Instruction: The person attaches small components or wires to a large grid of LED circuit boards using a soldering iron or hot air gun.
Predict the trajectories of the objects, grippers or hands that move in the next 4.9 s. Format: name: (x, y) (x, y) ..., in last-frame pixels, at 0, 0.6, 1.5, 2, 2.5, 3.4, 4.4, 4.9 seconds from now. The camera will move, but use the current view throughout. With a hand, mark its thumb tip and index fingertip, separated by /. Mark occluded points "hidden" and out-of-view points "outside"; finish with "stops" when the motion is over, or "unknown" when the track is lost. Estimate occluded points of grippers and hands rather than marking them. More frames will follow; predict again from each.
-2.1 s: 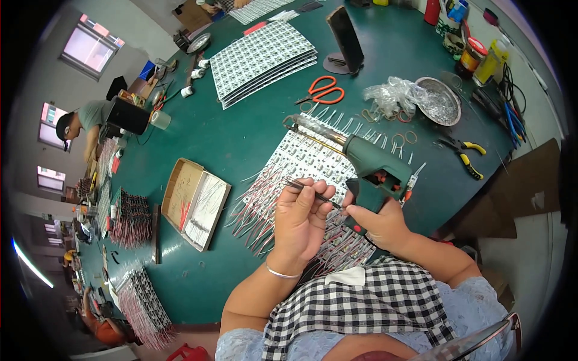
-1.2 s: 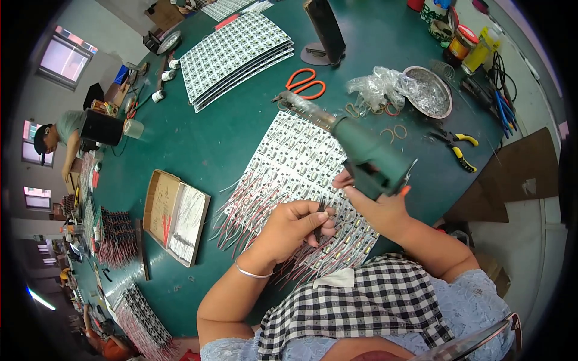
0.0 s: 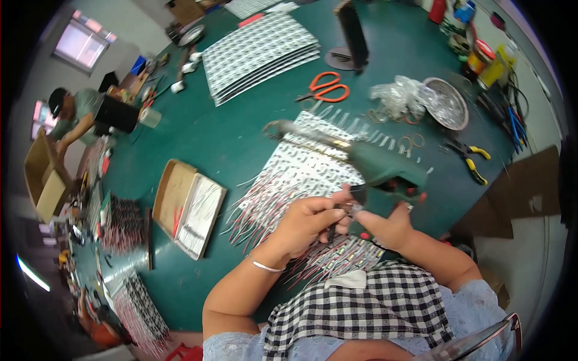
green soldering gun: (368, 160) (386, 149) (396, 130) (421, 96) (354, 142) (339, 159) (336, 163) (341, 159)
bunch of short black wires: (334, 224) (346, 205) hidden hidden hidden hidden hidden hidden
left hand: (339, 213)/(344, 218) (348, 207)/(348, 212) (298, 202)/(304, 193) (263, 162)/(268, 157) (269, 162)/(275, 157) stops
right hand: (355, 220)/(340, 197) (374, 205)/(364, 179) (385, 193)/(375, 161) (412, 153)/(398, 124) (371, 176)/(359, 154) (353, 189)/(346, 172) (353, 199)/(345, 168) (352, 195)/(350, 165)

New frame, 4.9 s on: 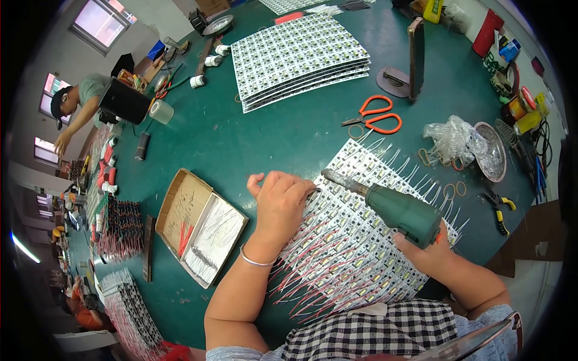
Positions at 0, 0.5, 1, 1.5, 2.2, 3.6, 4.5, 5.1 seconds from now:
green soldering gun: (387, 202) (390, 202) (427, 180) (413, 201) (390, 217) (413, 220) (410, 225) (440, 218)
right hand: (392, 243)/(395, 210) (393, 248)/(393, 217) (433, 220)/(424, 187) (418, 238)/(416, 219) (399, 253)/(402, 218) (419, 254)/(417, 237) (412, 261)/(416, 229) (441, 252)/(435, 230)

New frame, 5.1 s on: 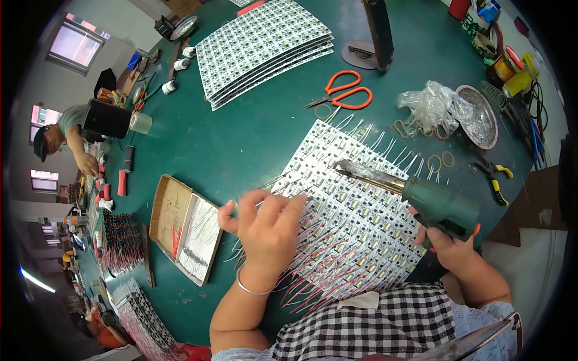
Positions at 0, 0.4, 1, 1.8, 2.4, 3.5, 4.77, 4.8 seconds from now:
green soldering gun: (424, 195) (399, 218) (390, 220) (436, 197) (417, 226) (420, 229) (429, 238) (430, 238)
left hand: (290, 209)/(299, 201) (307, 208)/(316, 199) (308, 206)/(316, 201) (266, 209)/(273, 200) (318, 216)/(328, 208) (319, 216)/(327, 209) (331, 222)/(338, 216) (331, 222)/(338, 216)
right hand: (427, 232)/(419, 208) (405, 252)/(407, 223) (400, 256)/(400, 221) (441, 229)/(434, 202) (419, 260)/(417, 241) (419, 263)/(415, 244) (423, 267)/(421, 246) (423, 269)/(422, 247)

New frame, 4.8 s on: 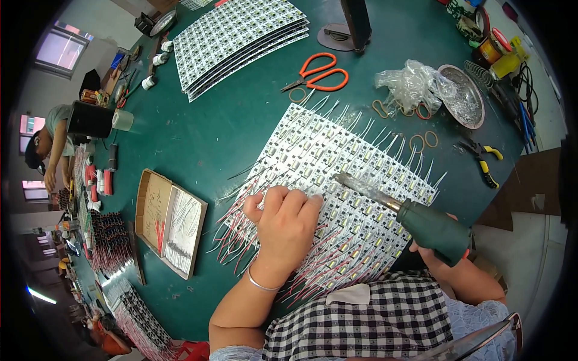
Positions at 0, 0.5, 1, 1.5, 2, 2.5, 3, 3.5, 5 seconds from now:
green soldering gun: (416, 220) (428, 229) (410, 233) (426, 238) (438, 234) (423, 244) (417, 245) (440, 224) (458, 197)
left hand: (311, 206)/(318, 200) (315, 217)/(325, 209) (320, 213)/(328, 205) (320, 213)/(327, 205) (305, 225)/(313, 215) (337, 225)/(341, 214) (335, 222)/(344, 217) (334, 228)/(338, 219) (162, 236)/(158, 227)
right hand: (411, 253)/(408, 231) (431, 253)/(425, 236) (412, 259)/(414, 235) (418, 254)/(416, 236) (429, 258)/(427, 244) (421, 270)/(419, 249) (413, 271)/(417, 247) (433, 251)/(429, 228) (457, 222)/(446, 201)

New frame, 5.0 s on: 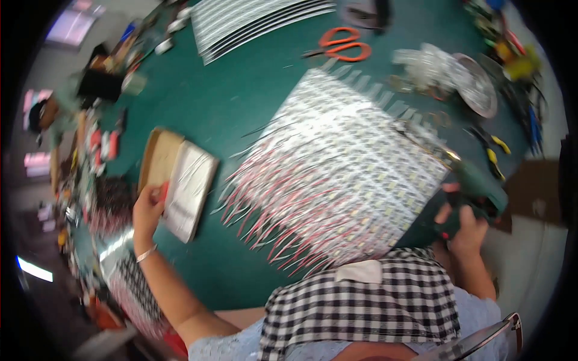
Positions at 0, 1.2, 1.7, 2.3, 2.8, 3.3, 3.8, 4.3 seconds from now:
green soldering gun: (469, 179) (473, 171) (471, 166) (472, 166) (471, 170) (471, 168) (461, 172) (437, 148)
bunch of short white wires: hidden (198, 161) (202, 163) (201, 164) (197, 163) (184, 162) (270, 191) (381, 214)
left hand: (164, 199)/(160, 189) (207, 177)/(202, 164) (200, 173)/(197, 168) (203, 168)/(197, 169) (198, 170)/(195, 170) (180, 163)/(183, 157) (271, 186)/(277, 180) (383, 215)/(386, 216)
right hand: (467, 202)/(457, 182) (471, 201)/(465, 180) (468, 196)/(462, 175) (467, 196)/(459, 176) (469, 198)/(460, 180) (470, 196)/(459, 179) (461, 210)/(445, 175) (439, 195)/(423, 160)

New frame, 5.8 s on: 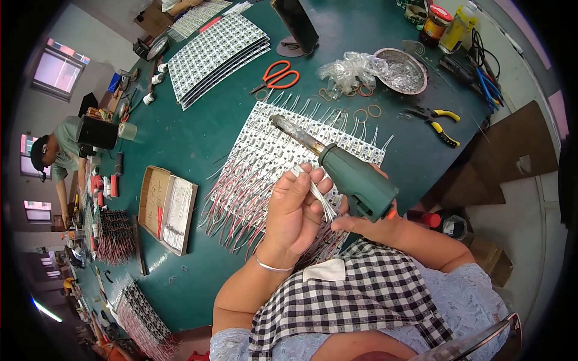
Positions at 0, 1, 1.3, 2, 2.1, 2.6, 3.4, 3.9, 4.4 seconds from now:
green soldering gun: (341, 166) (347, 159) (355, 159) (348, 153) (354, 156) (373, 115) (308, 87) (303, 131) (294, 137)
bunch of short white wires: (317, 192) (316, 184) (319, 187) (337, 202) (342, 201) (229, 159) hidden hidden hidden
left hand: (300, 174)/(304, 169) (303, 174)/(307, 163) (310, 177)/(316, 167) (335, 191)/(342, 192) (342, 189)/(348, 192) (225, 167)/(229, 153) (232, 155)/(237, 149) stops
right hand: (330, 234)/(335, 175) (333, 224)/(342, 179) (339, 216)/(345, 187) (359, 187)/(341, 165) (361, 196)/(345, 174) (384, 141)/(370, 118) (327, 117)/(318, 101) (318, 158)/(313, 144) (312, 163)/(304, 149)

